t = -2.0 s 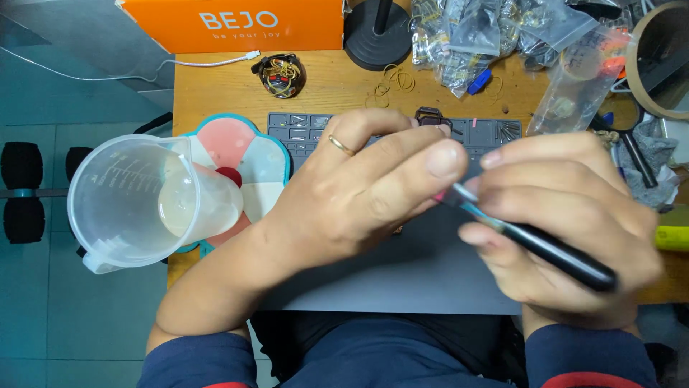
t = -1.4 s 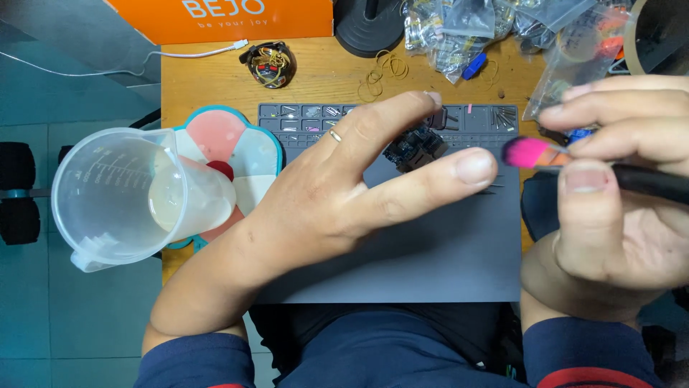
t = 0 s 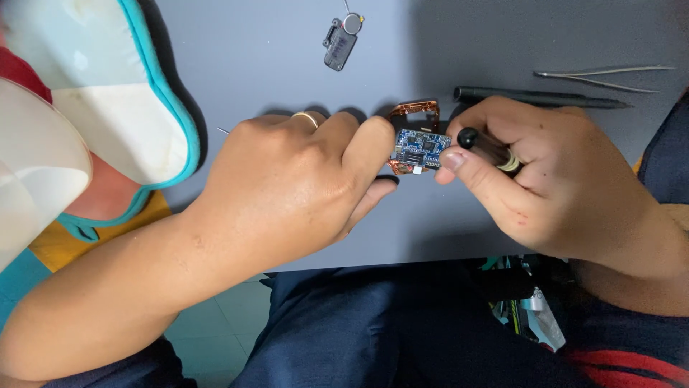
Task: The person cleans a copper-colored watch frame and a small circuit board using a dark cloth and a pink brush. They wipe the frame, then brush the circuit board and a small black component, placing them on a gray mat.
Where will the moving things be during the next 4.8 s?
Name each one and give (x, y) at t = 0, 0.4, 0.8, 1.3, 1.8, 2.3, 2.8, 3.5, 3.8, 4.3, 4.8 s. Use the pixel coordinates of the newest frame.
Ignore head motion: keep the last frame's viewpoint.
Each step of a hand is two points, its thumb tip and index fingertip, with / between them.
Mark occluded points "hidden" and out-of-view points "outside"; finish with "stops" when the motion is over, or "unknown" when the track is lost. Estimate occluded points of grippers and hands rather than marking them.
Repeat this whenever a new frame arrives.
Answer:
pink brush with black handle: (504, 160) (496, 159) (494, 160) (487, 159) (486, 155) (485, 150) (484, 151) (461, 154) (451, 145) (447, 140) (503, 146)
small blue circuit board: (421, 149) (420, 146) (419, 147) (415, 147) (412, 140) (408, 142) (405, 142) (398, 135) (396, 133) (393, 133) (404, 136)
left hand: (386, 172)/(348, 154) (384, 143)/(370, 172) (391, 160)/(404, 163) (409, 162)/(392, 172) (398, 160)/(395, 166) (385, 154)/(347, 149) (392, 165)/(369, 160) (395, 184)/(397, 140) (375, 175)/(388, 143) (371, 176)/(384, 148) (401, 171)/(398, 144)
right hand: (453, 158)/(450, 154) (451, 155)/(446, 159) (448, 154)/(449, 157) (446, 154)/(450, 152) (447, 146)/(456, 144) (440, 142)/(452, 132) (448, 140)/(447, 131) (428, 116)/(418, 100) (427, 113)/(410, 105) (429, 121)/(408, 105) (454, 102)/(453, 84)

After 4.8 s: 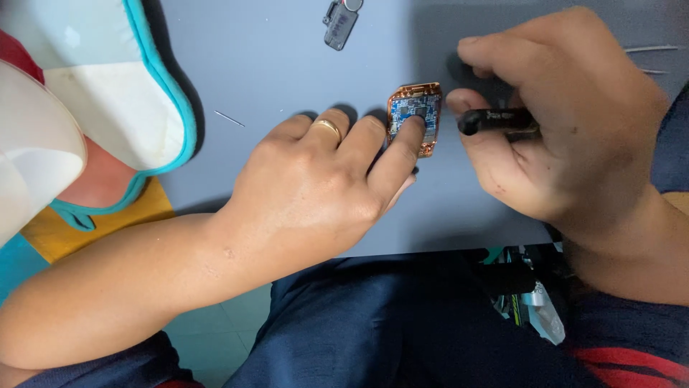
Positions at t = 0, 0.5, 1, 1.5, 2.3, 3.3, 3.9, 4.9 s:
pink brush with black handle: (519, 121) (619, 84) outside outside hidden hidden hidden hidden
small black component: (341, 24) (338, 24) (327, 42) (358, 44) (432, 7) (433, 6) outside outside
left hand: (413, 148)/(410, 119) (357, 61)/(323, 18) (328, 77)/(297, 56) (349, 106)/(374, 70) (442, 54)/outside (445, 52)/outside (430, 37)/outside (451, 48)/outside
right hand: (468, 76)/(468, 56) (550, 36)/(567, 22) (656, 5)/outside outside unknown

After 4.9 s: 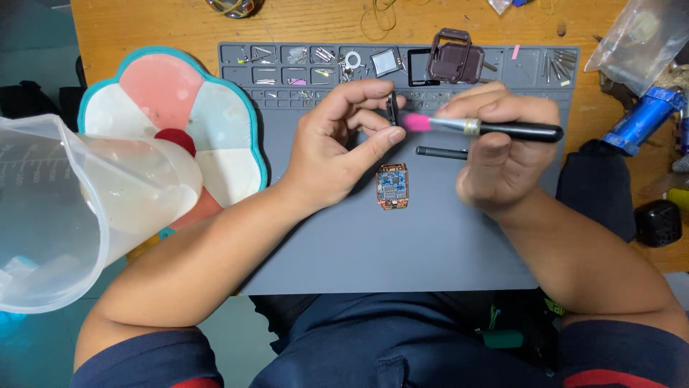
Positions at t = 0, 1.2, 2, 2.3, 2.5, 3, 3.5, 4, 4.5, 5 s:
pink brush with black handle: (476, 127) (486, 101) (468, 113) (485, 111) (461, 122) (475, 133) (464, 135) (480, 118) (468, 134) (497, 123)
small black component: (393, 110) (396, 114) (393, 118) (395, 119) (397, 112) (390, 125) (394, 118) stops
left hand: (398, 136)/(387, 91) (401, 142)/(391, 95) (401, 140)/(397, 92) (403, 142)/(395, 95) (404, 143)/(393, 98) (402, 149)/(394, 99) (396, 145)/(399, 95) (397, 148)/(398, 96) (400, 149)/(400, 96) (403, 150)/(403, 98)
right hand: (492, 137)/(487, 115) (506, 109)/(503, 95) (465, 123)/(480, 100) (484, 121)/(498, 101) (462, 130)/(477, 106) (477, 140)/(496, 116) (464, 145)/(486, 125) (474, 133)/(496, 112) (470, 142)/(490, 121) (488, 133)/(504, 113)

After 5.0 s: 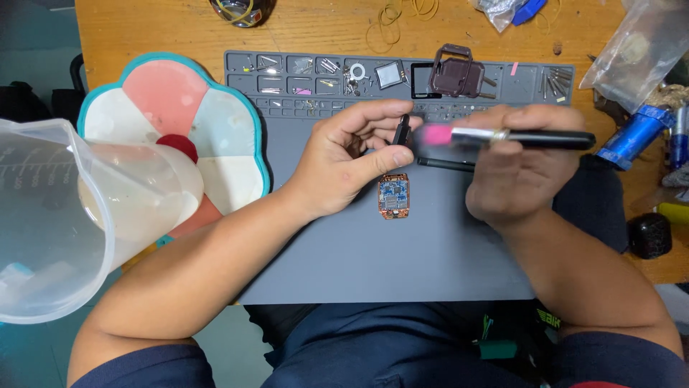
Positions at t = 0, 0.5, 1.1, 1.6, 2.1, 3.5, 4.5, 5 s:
pink brush with black handle: (504, 136) (488, 120) (495, 137) (505, 127) (526, 136) (485, 113) (511, 131) (511, 131)
small black component: (402, 130) (408, 143) (405, 141) (393, 129) (413, 149) (399, 183) stops
black precision screwdriver: (459, 166) (459, 166) (459, 166) (459, 166) (459, 166) (479, 141) (448, 159) (448, 158)
left hand: (409, 160)/(409, 108) (414, 171)/(414, 122) (413, 156)/(416, 114) (401, 140)/(412, 115) (410, 159)/(418, 139) (399, 191)/(402, 172) (394, 182)/(385, 180) (396, 182)/(386, 175)
right hand: (496, 145)/(510, 126) (478, 137)/(495, 118) (487, 139)/(485, 118) (508, 126)/(500, 99) (520, 143)/(555, 109) (477, 143)/(470, 120) (447, 162)/(440, 149) (445, 164)/(440, 146)

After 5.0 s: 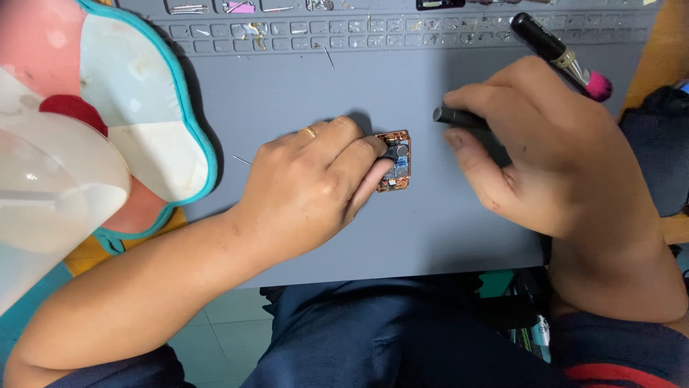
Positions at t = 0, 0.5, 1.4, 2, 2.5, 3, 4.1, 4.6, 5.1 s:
small black component: (393, 151) (394, 148) (375, 173) outside hidden hidden hidden hidden hidden
black precision screwdriver: (469, 120) (474, 127) (507, 227) (507, 227) (507, 227) hidden hidden hidden hidden
dark cloth: (655, 153) (655, 153) (651, 130) (688, 176) (450, 81) (462, 160) (427, 184) (433, 191) (428, 204)
left hand: (388, 158)/(375, 145) (390, 155)/(379, 145) (383, 183)/(360, 169) outside/(446, 383) (448, 267)/(434, 245) (381, 198)/(431, 86) (416, 234)/(428, 204) (408, 231)/(419, 220) (408, 234)/(421, 210)
right hand: (463, 124)/(458, 96) (479, 139)/(469, 111) (645, 191)/(655, 187) outside (502, 174)/(478, 147) (570, 237)/(506, 208) (452, 218)/(431, 212) (465, 264)/(454, 248) (451, 290)/(454, 260)

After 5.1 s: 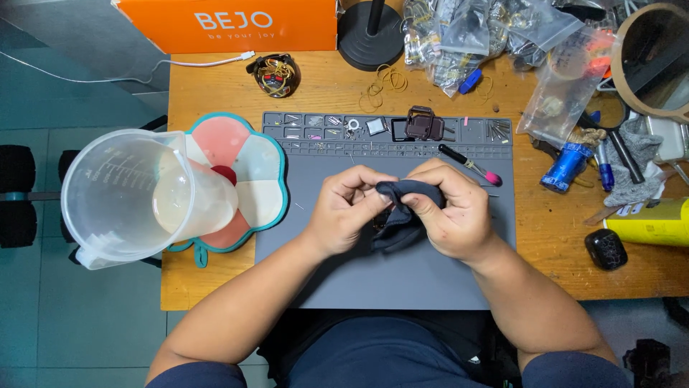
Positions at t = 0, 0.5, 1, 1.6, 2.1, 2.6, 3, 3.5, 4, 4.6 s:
left hand: (390, 194)/(395, 183) (392, 196)/(396, 181) (400, 202)/(399, 191) (392, 191)/(398, 182) (393, 197)/(391, 177) (385, 187)/(382, 168) (380, 185)/(382, 172) (380, 186)/(379, 173) (389, 189)/(389, 177) (386, 189)/(384, 180)
right hand: (402, 189)/(406, 190) (406, 188)/(405, 194) (419, 184)/(403, 195) (402, 185)/(405, 182) (404, 181)/(402, 164) (415, 179)/(391, 163) (399, 192)/(397, 166) (413, 176)/(407, 159) (409, 177)/(400, 181) (431, 165)/(418, 172)

